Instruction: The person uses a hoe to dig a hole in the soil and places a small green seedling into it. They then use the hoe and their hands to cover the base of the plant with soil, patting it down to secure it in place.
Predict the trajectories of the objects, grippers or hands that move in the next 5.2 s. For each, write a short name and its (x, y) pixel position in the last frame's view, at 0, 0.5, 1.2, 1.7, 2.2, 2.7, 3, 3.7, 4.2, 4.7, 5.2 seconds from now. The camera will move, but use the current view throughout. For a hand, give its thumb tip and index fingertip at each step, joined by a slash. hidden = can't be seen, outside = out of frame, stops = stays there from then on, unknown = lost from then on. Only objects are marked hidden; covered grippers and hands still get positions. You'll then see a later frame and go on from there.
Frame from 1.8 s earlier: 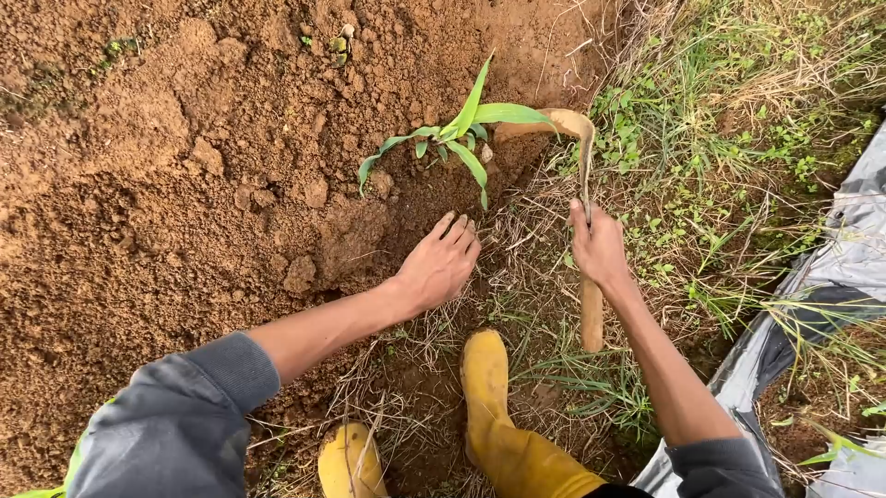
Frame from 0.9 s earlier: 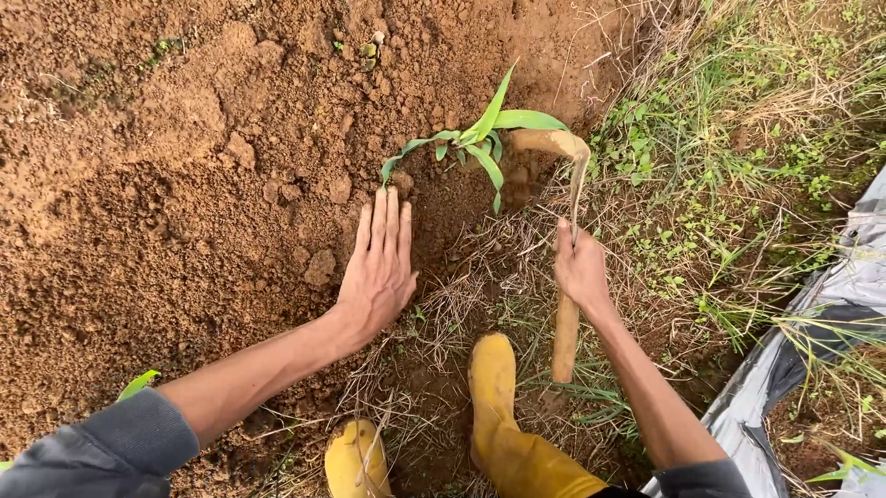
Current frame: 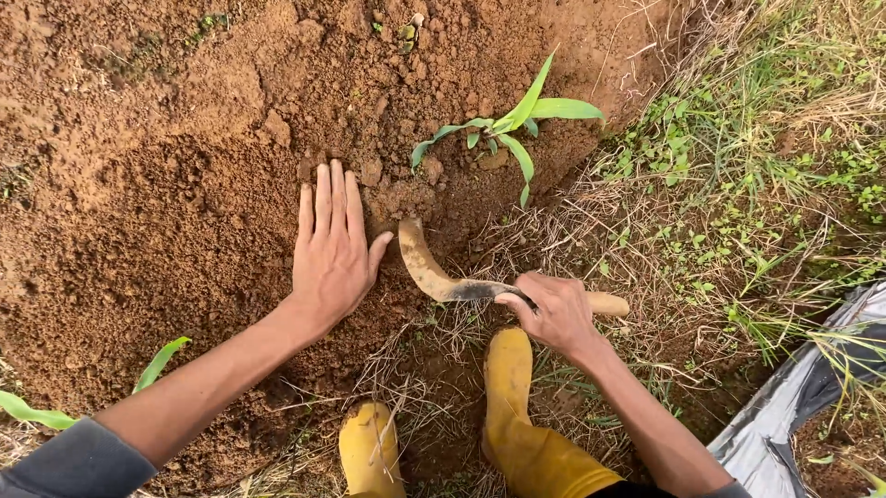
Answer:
curved hand hoe with wooden handle: (485, 290) (564, 256) (497, 282) (538, 278) (494, 273) (467, 256) (474, 258) (467, 297) (497, 281) (569, 269) (591, 269)
left hand: (390, 233)/(351, 177) (432, 237)/(389, 171) (392, 253)/(372, 191) (429, 153)/(446, 157) (499, 71)/(498, 75) (508, 70)/(508, 74) (501, 77)/(501, 81) (522, 94)/(525, 95) (524, 95)/(525, 100) (455, 231)/(408, 156) (512, 195)/(449, 152)
right hand: (503, 300)/(520, 303) (571, 271)/(580, 300) (507, 295)/(516, 315) (545, 294)/(541, 319) (506, 286)/(507, 296) (480, 268)/(482, 270) (490, 272)/(500, 276) (488, 305)/(494, 309) (521, 291)/(518, 291) (575, 278)/(573, 304) (597, 285)/(586, 315)

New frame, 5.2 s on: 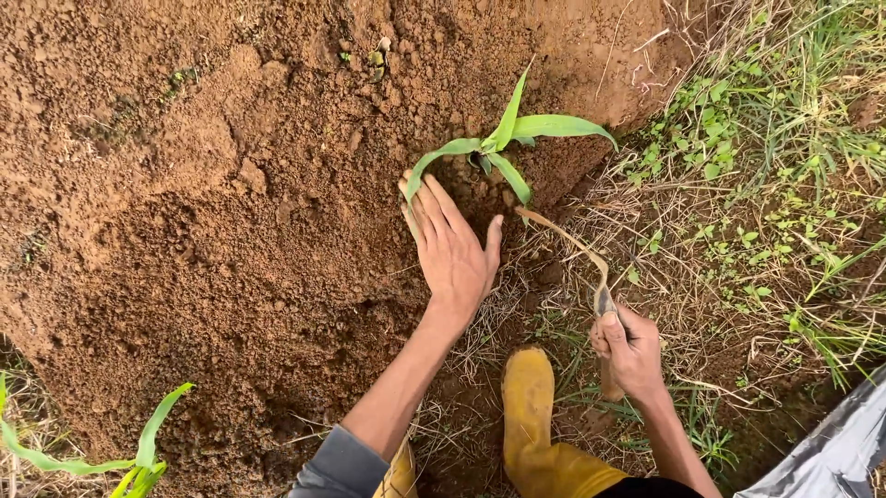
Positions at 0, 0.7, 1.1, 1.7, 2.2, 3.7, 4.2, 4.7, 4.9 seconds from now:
curved hand hoe with wooden handle: (602, 293) (638, 246) (686, 148) (601, 152) (601, 179) (658, 213) (602, 209) (611, 198) (635, 171)
left hand: (506, 219)/(433, 180) (520, 194)/(449, 157) (511, 219)/(484, 210) (659, 94)/(662, 57) (563, 84)/(584, 51) (541, 62)/(577, 46) (594, 30)/(580, 94) (506, 80)/(507, 52) (504, 95)/(513, 44)
right hand: (609, 312)/(599, 344) (639, 271)/(616, 289) (671, 170)/(636, 177) (583, 164)/(560, 176) (584, 201)/(576, 195) (640, 235)/(619, 235) (598, 225)/(586, 238) (607, 212)/(593, 221) (627, 189)/(612, 197)

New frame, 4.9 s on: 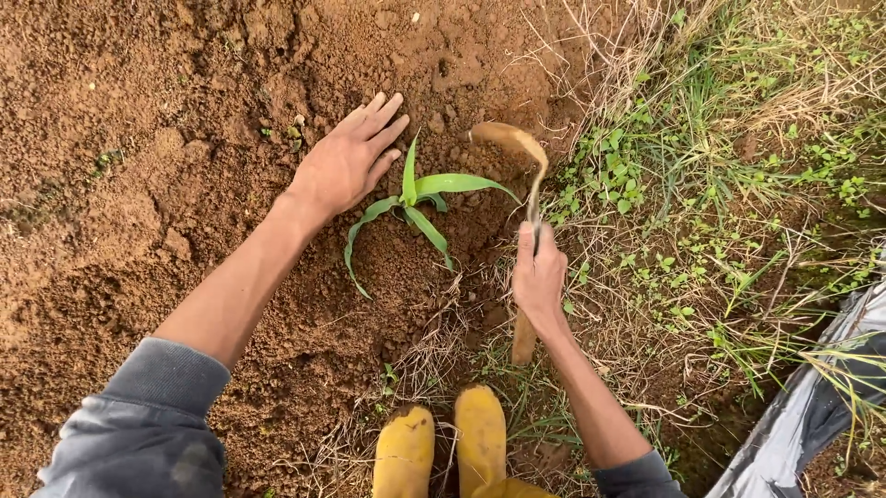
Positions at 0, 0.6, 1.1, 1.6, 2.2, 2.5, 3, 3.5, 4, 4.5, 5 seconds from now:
curved hand hoe with wooden handle: (534, 214) (533, 206) (525, 77) (481, 80) (484, 109) (506, 73) (484, 141) (427, 36) (377, 69) outside outside
left hand: (401, 159)/(407, 116) (401, 157)/(410, 122) (383, 168)/(400, 158) (377, 155)/(402, 132) (403, 101)/(397, 43) (381, 123)/(370, 75) (350, 160)/(356, 121) (219, 131)/(176, 98) (233, 136)/(178, 97) stops
right hand: (528, 231)/(521, 238) (532, 217)/(522, 235) (523, 96)/(498, 123) (475, 107)/(472, 123) (485, 120)/(481, 150) (501, 96)/(497, 107) (491, 163)/(488, 181) (438, 52)/(431, 52) (408, 87)/(410, 79) (395, 9)/(398, 6) outside

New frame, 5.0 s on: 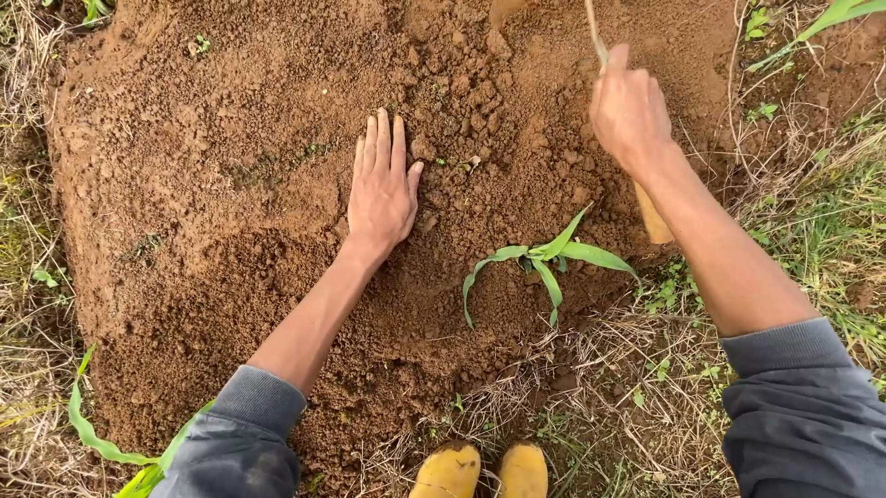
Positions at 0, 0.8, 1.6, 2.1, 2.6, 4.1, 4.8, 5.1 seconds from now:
curved hand hoe with wooden handle: (604, 58) (559, 24) (644, 132) (614, 202) (718, 196) (669, 323) (614, 289) (624, 293)
left hand: (420, 162)/(397, 119) (424, 163)/(423, 120) (489, 195)/(471, 155) (517, 201)/(514, 166) (511, 257)/(507, 226) (643, 301)/(665, 289) (669, 264)/(687, 229) (650, 243)/(664, 235)
right hand: (609, 75)/(609, 72) (574, 51)/(568, 49) (645, 150)/(641, 144) (620, 229)/(615, 219) (709, 207)/(687, 221) (655, 331)/(629, 331) (602, 299)/(585, 302) (616, 296)/(598, 303)

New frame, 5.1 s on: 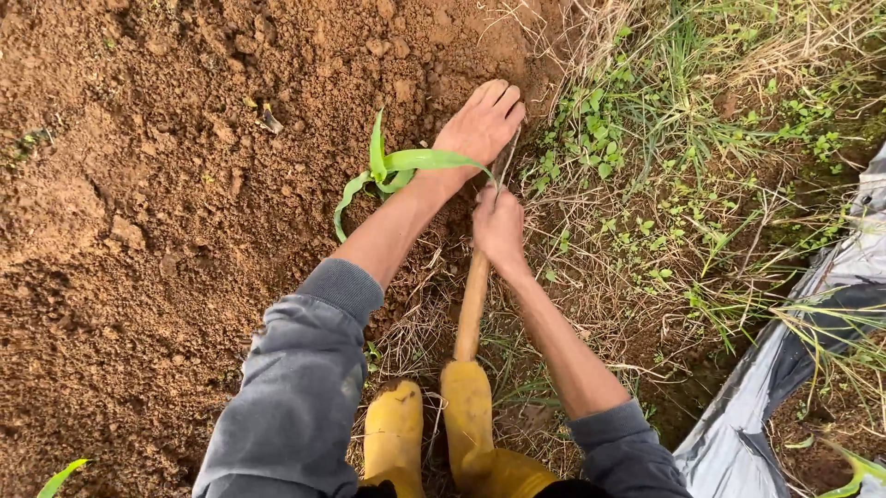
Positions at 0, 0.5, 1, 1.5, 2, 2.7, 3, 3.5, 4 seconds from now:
curved hand hoe with wooden handle: (496, 187) (545, 202) (543, 208) (537, 207) (538, 211) (528, 214) (532, 215) (527, 213) (523, 215)
left hand: (505, 124)/(517, 110) (474, 190)/(486, 172) (391, 238)/(418, 220) (353, 246)/(380, 232) (387, 291)/(382, 223) (352, 238)/(329, 215) (322, 219)/(309, 215) (336, 215)/(338, 208) (368, 201)/(354, 188)
right hand: (489, 193)/(475, 206) (537, 217)/(521, 226) (537, 218)/(525, 232) (531, 221)/(517, 237) (532, 222)/(518, 240) (521, 222)/(507, 242) (524, 223)/(510, 242) (518, 224)/(506, 242) (514, 226)/(502, 243)

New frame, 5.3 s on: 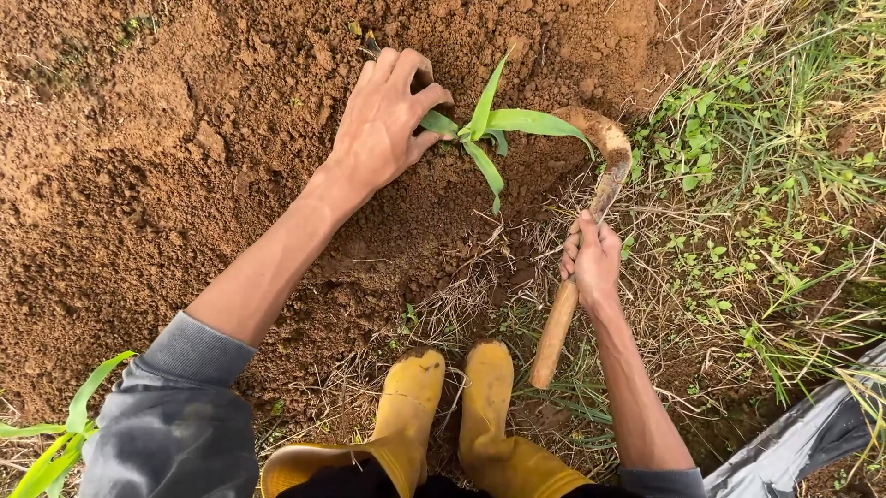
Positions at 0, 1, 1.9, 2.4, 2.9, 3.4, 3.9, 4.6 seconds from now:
curved hand hoe with wooden handle: (598, 208) (596, 207) (622, 205) (619, 214) (610, 214) (614, 213) (617, 207) (620, 205)
left hand: (449, 138)/(443, 99) (443, 118)/(462, 88) (424, 78)/(482, 54) (540, 11)/(534, 49) (512, 17)/(487, 48) (501, 64)/(495, 47) (459, 83)/(458, 6) (402, 172)/(408, 158)
right hand: (583, 217)/(570, 233) (578, 215)/(569, 233) (600, 212)/(591, 227) (597, 225)/(592, 235) (587, 226)/(583, 233) (590, 226)/(587, 234) (601, 218)/(589, 229) (602, 218)/(591, 226)

